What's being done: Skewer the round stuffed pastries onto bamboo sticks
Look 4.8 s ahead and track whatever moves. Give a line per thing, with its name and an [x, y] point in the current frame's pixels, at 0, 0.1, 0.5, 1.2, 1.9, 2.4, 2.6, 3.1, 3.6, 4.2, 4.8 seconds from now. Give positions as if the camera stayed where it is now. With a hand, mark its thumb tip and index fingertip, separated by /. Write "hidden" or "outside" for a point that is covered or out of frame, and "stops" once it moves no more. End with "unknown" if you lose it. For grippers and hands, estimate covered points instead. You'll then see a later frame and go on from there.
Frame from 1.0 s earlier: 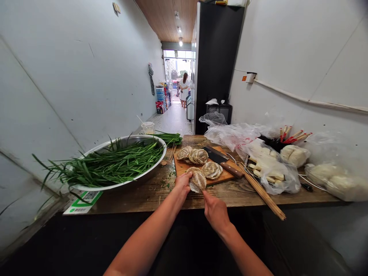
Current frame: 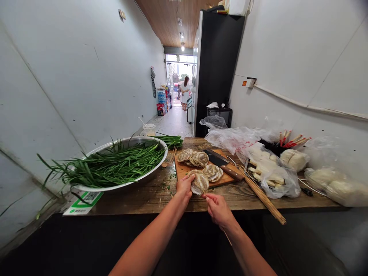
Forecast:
round flat pastry: [198, 182] [198, 182] [200, 182] [199, 180] [198, 180] [198, 179] [198, 178] [198, 176] [196, 173] stops
bamboo skewer: [208, 202] [208, 201] [209, 201] [208, 199] [205, 200] [206, 199] [205, 197] [207, 194] [204, 196] [202, 195] [201, 197]
left hand: [196, 175]/[193, 174] [196, 175]/[193, 175] [198, 174]/[195, 173] [197, 171]/[195, 169] [195, 172]/[193, 170] [196, 171]/[194, 168] [196, 171]/[194, 167] [194, 169]/[193, 167] [194, 167]/[194, 166] [192, 163]/[194, 163] [194, 162]/[196, 163]
right hand: [205, 198]/[199, 197] [205, 198]/[200, 197] [205, 197]/[200, 197] [204, 193]/[198, 195] [202, 192]/[199, 198] [202, 192]/[200, 198] [202, 191]/[200, 198] [205, 193]/[204, 201] [208, 204]/[203, 211] [206, 207]/[202, 215] [204, 208]/[200, 216]

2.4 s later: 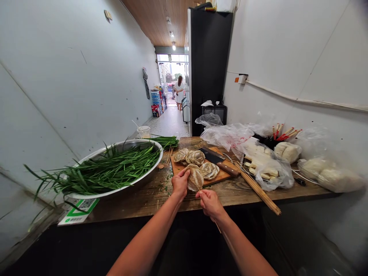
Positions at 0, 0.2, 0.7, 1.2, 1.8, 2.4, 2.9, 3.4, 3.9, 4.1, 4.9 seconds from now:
round flat pastry: [194, 178] [194, 178] [194, 176] [192, 173] [191, 173] [190, 174] [189, 172] [212, 156] [194, 169] [192, 170] [195, 169]
bamboo skewer: [202, 197] [202, 196] [203, 193] [201, 194] [199, 194] [198, 196] [199, 191] [219, 183] [204, 193] stops
left hand: [192, 171]/[190, 168] [192, 170]/[190, 167] [190, 169]/[189, 167] [189, 167]/[190, 166] [187, 163]/[189, 163] [189, 162]/[191, 162] unknown
right hand: [198, 191]/[196, 197] [198, 190]/[197, 197] [201, 192]/[200, 200] [204, 202]/[200, 210] [202, 205]/[199, 214] [201, 206]/[197, 215] [203, 202]/[202, 209] [222, 192]/[220, 196] [212, 208]/[208, 209] [210, 208]/[205, 210] [208, 205]/[206, 210]

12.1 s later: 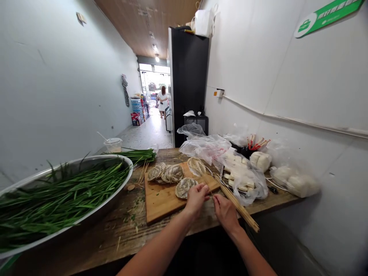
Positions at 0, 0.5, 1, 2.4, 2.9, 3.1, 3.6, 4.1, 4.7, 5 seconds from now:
round flat pastry: [185, 187] [187, 187] [187, 186] [159, 201] [159, 201] [159, 201] [159, 201] [159, 204] [161, 199] [153, 199]
bamboo skewer: hidden hidden hidden hidden [243, 208] [258, 224] [261, 229] [213, 239] [197, 239] [190, 243]
left hand: [209, 186]/[209, 186] [184, 197]/[183, 191] [177, 184]/[180, 187] [207, 235]/[212, 224] [248, 222]/[249, 208] [248, 222]/[248, 207] [247, 223]/[247, 208] [154, 211]/[163, 194] [155, 202]/[160, 203] [147, 205]/[144, 203]
right hand: [214, 197]/[211, 201] [214, 190]/[216, 193] [195, 190]/[192, 186] [253, 215]/[252, 219] [264, 227]/[266, 234] [288, 254]/[290, 263] [284, 255]/[274, 235] [232, 270]/[224, 259] [200, 253]/[196, 245] [194, 258]/[191, 251]

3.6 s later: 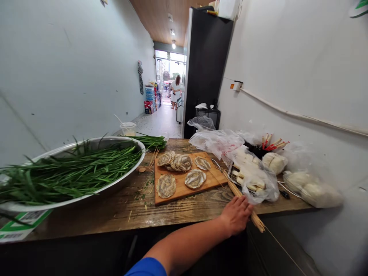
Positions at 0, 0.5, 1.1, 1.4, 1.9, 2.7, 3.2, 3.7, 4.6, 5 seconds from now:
bamboo skewer: [267, 229] [217, 229] [202, 226] [194, 227] [188, 227] [188, 236] [187, 233] [187, 227] [184, 223] [184, 224]
left hand: [252, 220]/[254, 206] [163, 194]/[172, 179] [165, 185]/[169, 187] [157, 187]/[154, 184] [163, 191]/[161, 186] [167, 190]/[161, 185] [168, 191]/[163, 186] [175, 192]/[170, 186] [177, 194]/[172, 187] [178, 195]/[173, 187]
right hand: [289, 258]/[281, 237] [235, 261]/[226, 249] [204, 239]/[200, 231] [198, 242]/[194, 235] [192, 239]/[187, 233] [196, 256]/[189, 239] [195, 254]/[189, 236] [187, 227]/[181, 215] [184, 224]/[179, 212] [185, 221]/[181, 211]

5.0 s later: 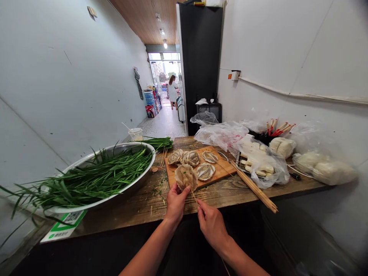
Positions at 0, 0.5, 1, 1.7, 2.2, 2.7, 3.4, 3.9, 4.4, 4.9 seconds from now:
round flat pastry: [186, 178] [184, 181] [188, 183] [191, 184] [191, 184] stops
left hand: [191, 186]/[186, 180] [186, 181]/[184, 179] [188, 182]/[190, 181] [193, 183]/[193, 183] [193, 183]/[192, 184] unknown
right hand: [201, 208]/[196, 200] [201, 210]/[196, 205] [204, 208]/[198, 205] [205, 209]/[199, 205] [204, 208]/[199, 205] [203, 206]/[198, 204] [201, 207]/[196, 207] [196, 205]/[193, 205] [198, 206]/[194, 207] [196, 204]/[194, 208]

